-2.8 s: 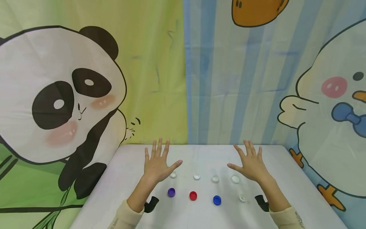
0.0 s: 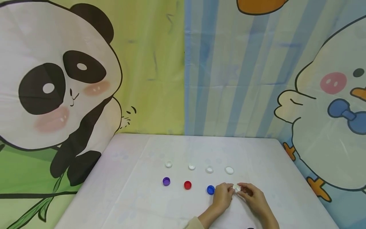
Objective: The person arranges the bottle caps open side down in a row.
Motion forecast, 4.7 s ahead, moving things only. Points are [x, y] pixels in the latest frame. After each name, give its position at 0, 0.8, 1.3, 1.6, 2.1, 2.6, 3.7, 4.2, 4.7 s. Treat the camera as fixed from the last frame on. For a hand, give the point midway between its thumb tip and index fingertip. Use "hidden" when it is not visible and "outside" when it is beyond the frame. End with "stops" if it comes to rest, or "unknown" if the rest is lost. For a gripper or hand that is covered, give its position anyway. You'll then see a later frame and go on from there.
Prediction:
white bottle cap: [237, 188] [238, 181] [234, 181] [232, 181] [231, 182] [231, 182] [231, 180] [232, 183] [232, 184]
left hand: [233, 188] [234, 182] [228, 181] unknown
right hand: [238, 189] [239, 183] [235, 183] [234, 184] [233, 184] [233, 184] [236, 185] [237, 189] [232, 184]

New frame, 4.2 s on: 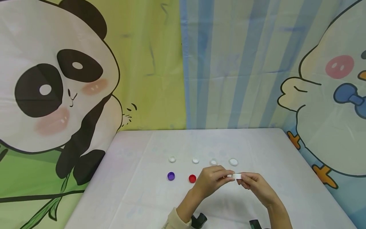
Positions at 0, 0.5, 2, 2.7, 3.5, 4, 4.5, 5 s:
left hand: [233, 178] [232, 179] [236, 177] [237, 180] [236, 184] [236, 184] [233, 180] [214, 167]
right hand: [242, 182] [237, 177] [241, 176] [240, 180] [239, 183] [239, 183] [239, 181] [233, 176]

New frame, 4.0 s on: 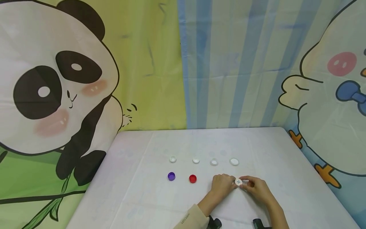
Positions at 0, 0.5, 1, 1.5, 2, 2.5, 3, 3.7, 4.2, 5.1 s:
blue bottle cap: hidden hidden [216, 182] [216, 182] [216, 182] [217, 181] [217, 174] [219, 172] stops
left hand: [236, 184] [233, 180] [214, 167] [214, 178] [214, 181] [214, 181] [215, 175] [216, 172] stops
right hand: [239, 183] [240, 181] [233, 176] [219, 181] [218, 183] [218, 183] [218, 176] [221, 174] stops

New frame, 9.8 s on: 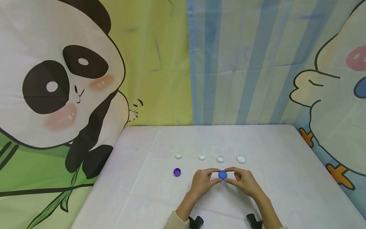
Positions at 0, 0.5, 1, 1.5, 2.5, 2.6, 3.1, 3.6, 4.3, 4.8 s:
left hand: [221, 176] [220, 177] [221, 179] [221, 180] [200, 167] [197, 167] [194, 174] [195, 176] [196, 175] [196, 171]
right hand: [224, 177] [223, 178] [224, 180] [224, 180] [222, 175] [219, 173] [204, 174] [201, 176] [200, 175] [200, 172]

